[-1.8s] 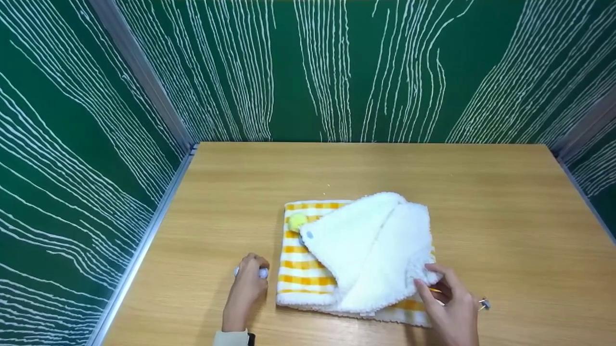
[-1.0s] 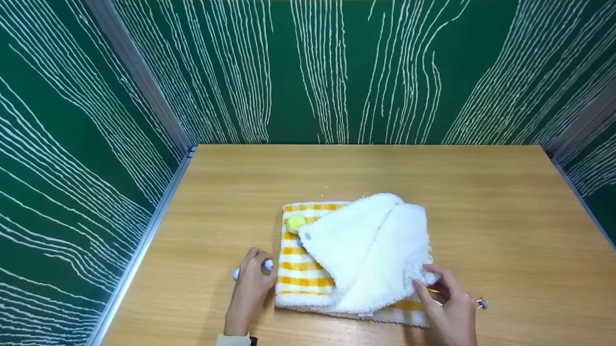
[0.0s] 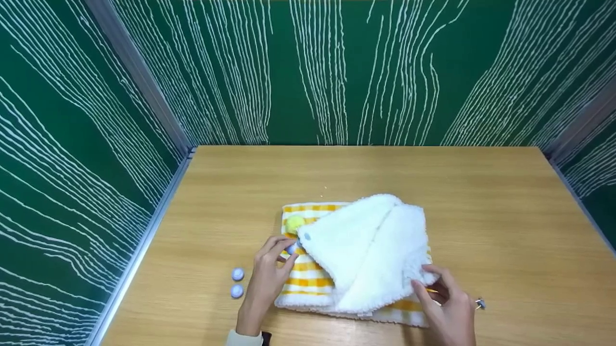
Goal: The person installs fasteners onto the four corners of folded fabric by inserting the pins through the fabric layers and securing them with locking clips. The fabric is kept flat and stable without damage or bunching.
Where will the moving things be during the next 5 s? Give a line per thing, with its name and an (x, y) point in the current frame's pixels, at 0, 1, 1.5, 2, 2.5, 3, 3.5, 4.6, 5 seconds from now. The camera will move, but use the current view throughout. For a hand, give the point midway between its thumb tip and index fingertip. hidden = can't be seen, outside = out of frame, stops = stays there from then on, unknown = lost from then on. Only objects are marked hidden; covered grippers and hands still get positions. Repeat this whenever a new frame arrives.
round pale blue locking clip: (293, 248) (330, 254) (344, 259) (359, 264) (373, 271) (382, 273) (388, 276) (397, 279) (380, 268)
left hand: (309, 246) (349, 253) (364, 258) (379, 263) (392, 270) (400, 273) (406, 275) (421, 281) (401, 264)
right hand: (429, 274) (426, 275) (425, 275) (422, 274) stops

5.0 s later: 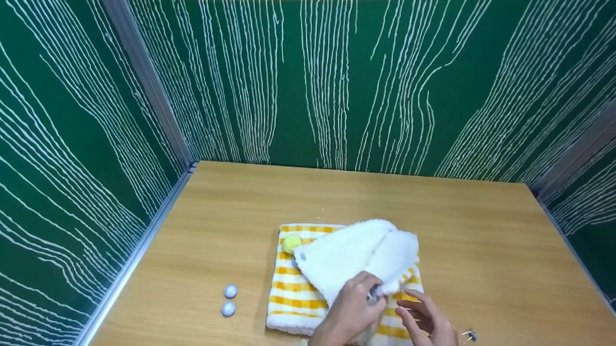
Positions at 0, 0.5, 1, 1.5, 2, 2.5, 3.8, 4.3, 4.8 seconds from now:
round pale blue locking clip: (373, 292) (333, 263) (307, 255) (301, 255) hidden hidden hidden hidden hidden
left hand: (395, 289) (357, 259) (326, 248) (319, 250) (325, 249) (367, 275) outside outside outside
right hand: (412, 297) (417, 304) (425, 307) (432, 312) (448, 308) (463, 321) unknown

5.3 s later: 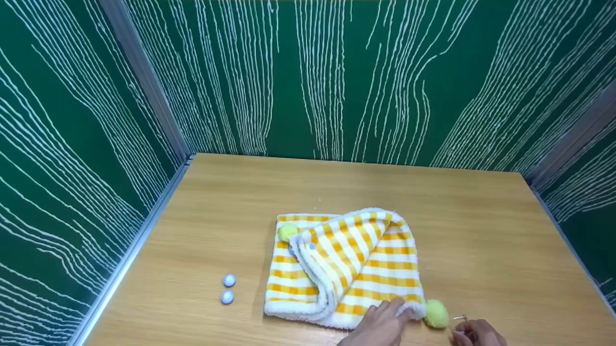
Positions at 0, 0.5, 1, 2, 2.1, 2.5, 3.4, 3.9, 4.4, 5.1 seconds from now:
flat-headed fastener pin: hidden (461, 328) (458, 326) (432, 300) (426, 296) (405, 282) (370, 264) (363, 263) stops
left hand: (419, 319) (405, 310) (406, 289) (381, 266) (379, 264) (370, 261) (365, 259) (368, 261) (366, 261) (372, 267)
right hand: (467, 330) (467, 324) (467, 322) (439, 295) (433, 291) (412, 280) (379, 263) stops

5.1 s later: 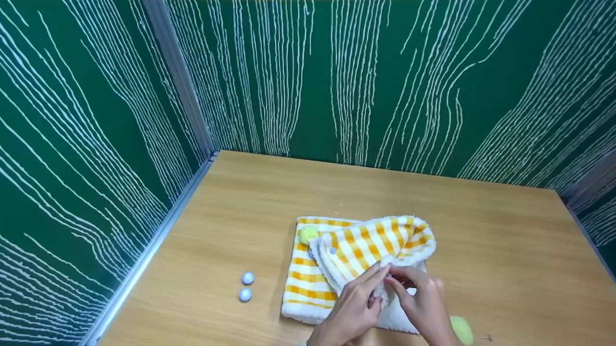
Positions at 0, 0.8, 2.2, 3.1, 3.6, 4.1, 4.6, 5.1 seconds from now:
left hand: (395, 278) (396, 277) (402, 283) (406, 282) (398, 284) (354, 292) (311, 291) (283, 291)

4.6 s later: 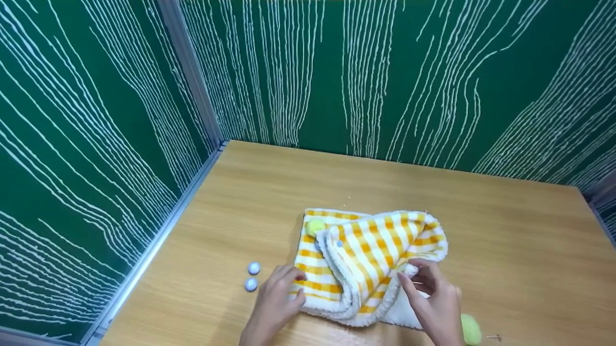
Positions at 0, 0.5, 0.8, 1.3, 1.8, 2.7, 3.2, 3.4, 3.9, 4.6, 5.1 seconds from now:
round pale blue locking clip: (251, 284) (251, 284) (251, 284) (251, 284) (254, 285) (269, 278) (280, 271) (285, 271) (303, 271) (324, 269) (345, 272)
left hand: (316, 284) (289, 283) (277, 282) (268, 283) (271, 284) (286, 277) (297, 269) (301, 271) (317, 270) (339, 268) (360, 270)
right hand: (416, 268) (417, 268) (418, 268) (420, 269) (421, 270) (423, 276) (424, 277) (424, 278) (423, 279) (420, 280) (418, 281)

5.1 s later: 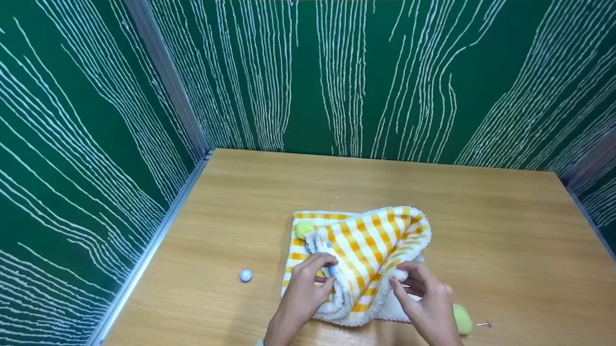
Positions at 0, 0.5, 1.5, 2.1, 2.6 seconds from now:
round pale blue locking clip: (333, 271) (354, 272) (372, 282) (364, 278) (329, 244)
left hand: (349, 268) (370, 270) (390, 279) (387, 274) (355, 237)
right hand: (406, 274) (398, 273) (394, 277) (391, 278) (405, 286)

